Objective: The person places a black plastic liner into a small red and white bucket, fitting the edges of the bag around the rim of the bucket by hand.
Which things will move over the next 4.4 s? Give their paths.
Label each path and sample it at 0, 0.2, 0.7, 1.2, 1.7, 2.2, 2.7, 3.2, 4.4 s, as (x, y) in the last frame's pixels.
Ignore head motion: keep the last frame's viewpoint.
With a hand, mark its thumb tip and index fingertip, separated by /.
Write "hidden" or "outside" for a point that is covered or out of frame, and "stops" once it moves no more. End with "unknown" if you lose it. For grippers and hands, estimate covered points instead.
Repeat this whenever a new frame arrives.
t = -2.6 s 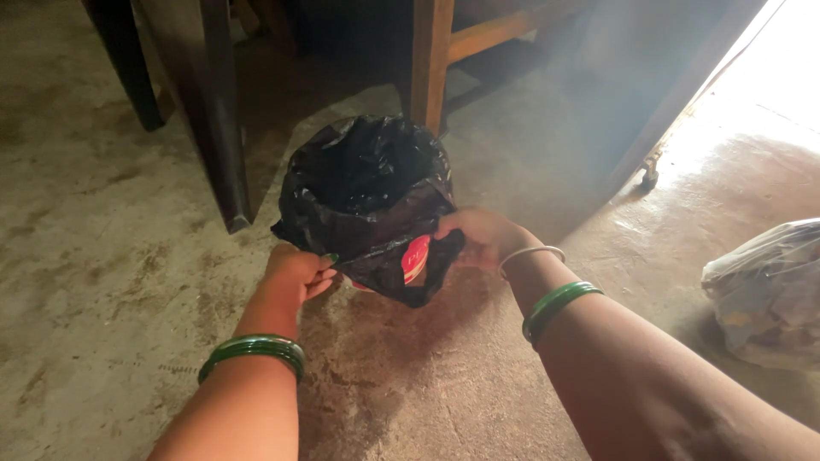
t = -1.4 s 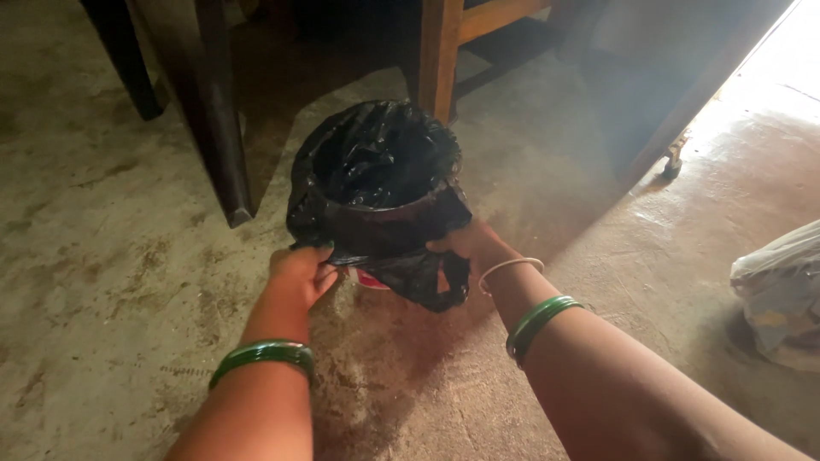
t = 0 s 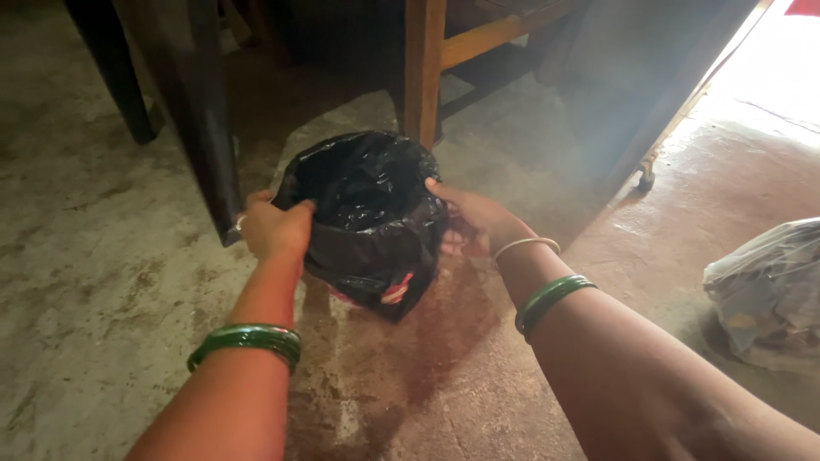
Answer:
black plastic bin liner: (364, 215) (362, 214) (365, 218) (364, 213) (369, 215) (366, 219) (366, 215) (357, 218) (365, 244)
small red and white bucket: (387, 287) (384, 286) (382, 292) (384, 289) (374, 291) (367, 286) (363, 290) (371, 282) (342, 293)
left hand: (310, 205)/(269, 196) (313, 210)/(273, 199) (304, 196)/(273, 190) (316, 203)/(254, 214) (308, 212)/(290, 206) (285, 216)/(273, 241) (286, 226)/(284, 238) (280, 181)/(300, 184) (308, 205)/(316, 196)
right hand: (430, 184)/(427, 206) (422, 186)/(423, 207) (421, 216)/(415, 221) (424, 226)/(429, 229) (442, 176)/(428, 191) (433, 184)/(415, 196) (432, 203)/(418, 206) (352, 189)/(364, 185) (348, 235)/(362, 220)

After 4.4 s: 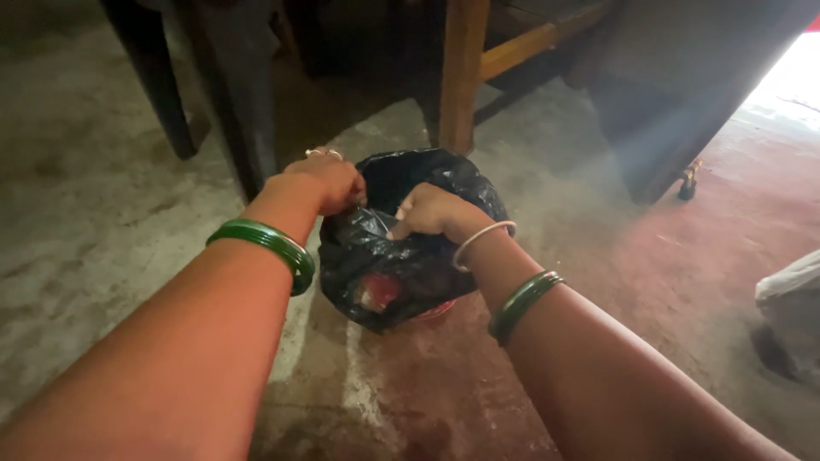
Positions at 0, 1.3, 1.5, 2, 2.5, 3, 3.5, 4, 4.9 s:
black plastic bin liner: (407, 246) (429, 240) (420, 239) (430, 238) (436, 240) (452, 208) (437, 232) (440, 234) (427, 236)
small red and white bucket: (388, 295) (399, 285) (388, 282) (396, 281) (408, 285) (412, 284) (408, 273) (410, 276) (401, 280)
left hand: (354, 208)/(361, 199) (367, 189)/(370, 182) (373, 178)/(375, 172) (368, 158)/(376, 158) (370, 173)/(380, 176) (382, 167)/(389, 175) (391, 161)/(399, 165) (378, 152)/(383, 148) (389, 175)/(386, 176)
right hand: (391, 237)/(402, 222) (386, 210)/(394, 211) (375, 210)/(384, 221) (383, 211)/(379, 214) (389, 216)/(398, 211) (399, 225)/(405, 221) (421, 215)/(402, 191) (438, 234)/(415, 216) (450, 159)/(444, 118)

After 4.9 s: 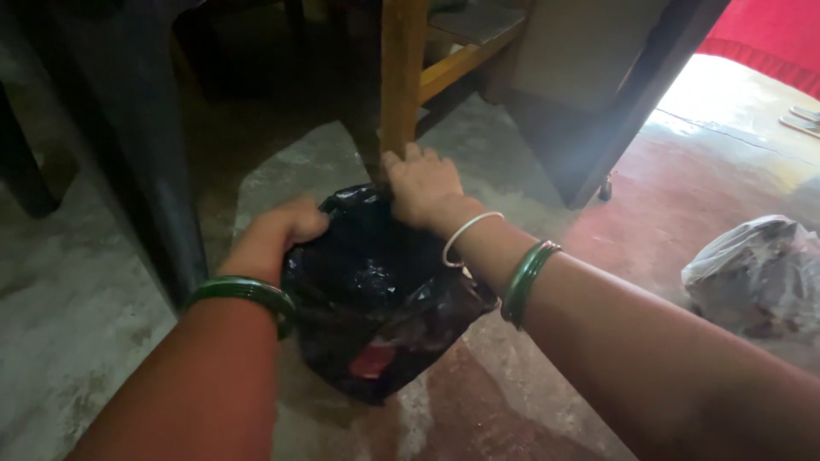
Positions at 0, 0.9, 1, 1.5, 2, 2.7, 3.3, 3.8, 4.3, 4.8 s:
black plastic bin liner: (382, 284) (371, 300) (370, 301) (370, 295) (366, 299) (366, 284) (371, 280) (376, 280) (372, 274) (385, 273)
small red and white bucket: (374, 360) (354, 390) (352, 388) (356, 379) stops
left hand: (326, 221)/(321, 221) (315, 215)/(322, 218) (315, 216)/(321, 224) (308, 177)/(312, 166) (300, 199)/(308, 171) (304, 186)/(307, 185) (310, 178)/(319, 183) (323, 186)/(317, 200) (266, 156)/(264, 153) (364, 151)/(363, 177)
right hand: (399, 200)/(385, 155) (374, 212)/(387, 197) (367, 202)/(377, 203) (355, 161)/(359, 165) (332, 200)/(334, 184) (350, 172)/(350, 139) (344, 186)/(370, 180) (377, 175)/(369, 172) (384, 174)/(392, 172) (387, 147)/(376, 165)

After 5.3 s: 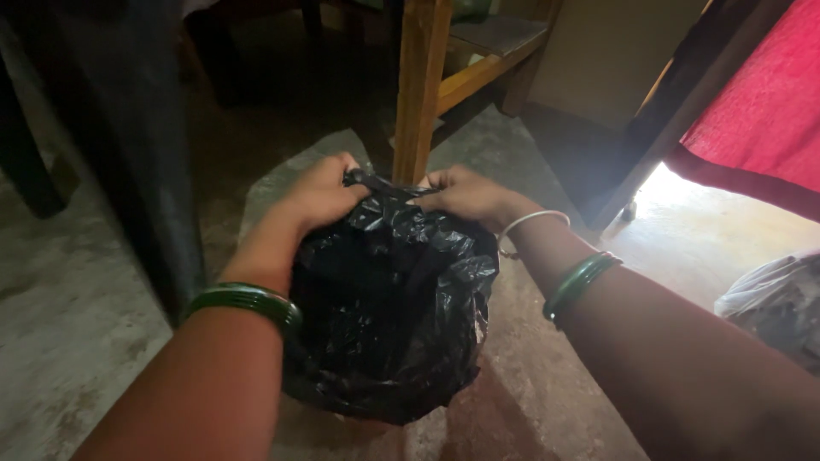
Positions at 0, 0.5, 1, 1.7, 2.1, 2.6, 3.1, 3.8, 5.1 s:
black plastic bin liner: (388, 301) (383, 305) (380, 307) (391, 313) (383, 307) (374, 332) (384, 324) (378, 333) (402, 316)
small red and white bucket: (365, 420) (365, 420) (365, 420) (376, 440) (415, 441) hidden hidden hidden hidden
left hand: (366, 192)/(360, 184) (339, 211)/(343, 221) (334, 219)/(315, 231) (329, 236)/(312, 217) (289, 255)/(276, 259) (333, 229)/(311, 231) (348, 211)/(348, 220) (324, 216)/(314, 227) (352, 270)/(342, 234)
right hand: (411, 205)/(412, 208) (428, 217)/(429, 226) (452, 247)/(449, 250) (452, 289)/(467, 277) (462, 261)/(449, 257) (428, 227)/(442, 221) (460, 215)/(470, 225) (459, 220)/(469, 219) (478, 272)/(478, 223)

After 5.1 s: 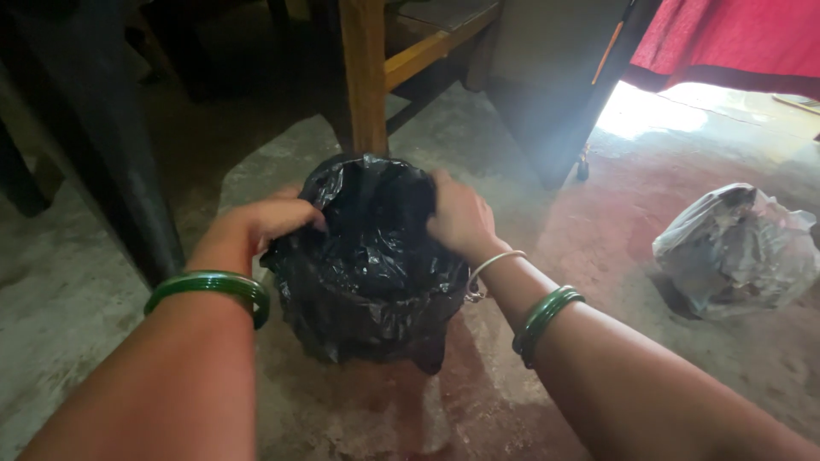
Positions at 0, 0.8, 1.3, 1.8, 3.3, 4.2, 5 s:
black plastic bin liner: (372, 262) (387, 279) (383, 266) (395, 282) (396, 258) (413, 254) (419, 242)
left hand: (322, 223)/(314, 197) (355, 185)/(355, 208) (349, 164)/(349, 173) (377, 198)/(376, 195) (370, 202)/(367, 188) (356, 216)/(347, 210) (315, 202)/(304, 179)
right hand: (435, 218)/(432, 176) (361, 271)/(360, 226) (381, 299)/(379, 275) (374, 290)/(370, 264) (341, 269)/(336, 280) (367, 226)/(340, 241) (342, 261)/(343, 233)

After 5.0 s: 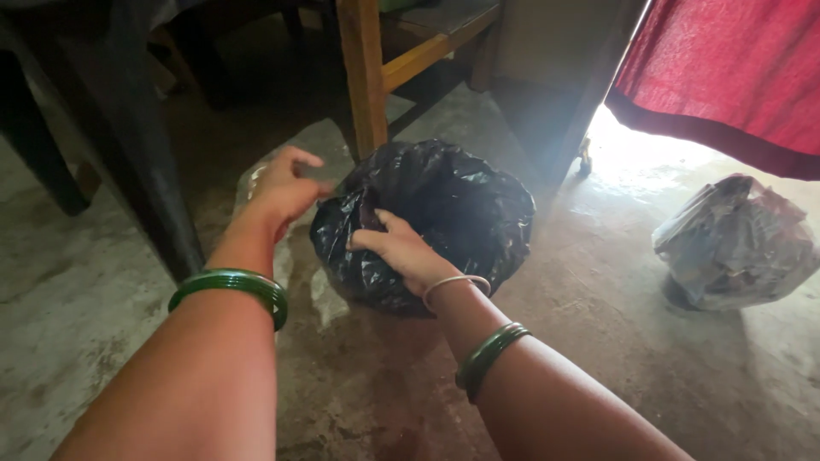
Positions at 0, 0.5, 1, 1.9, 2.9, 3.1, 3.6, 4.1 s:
left hand: (328, 190)/(319, 170) (355, 202)/(349, 204) (334, 198)/(345, 189) (339, 189)/(333, 173) (371, 194)/(375, 177) (374, 196)/(375, 171) (351, 183)/(346, 173) (351, 175)/(322, 181)
right hand: (352, 240)/(353, 218) (347, 240)/(346, 221) (345, 246)/(353, 221) (345, 246)/(356, 220) (356, 251)/(366, 246) (361, 264)/(374, 260) (362, 245)/(368, 252) (370, 263)/(366, 247)

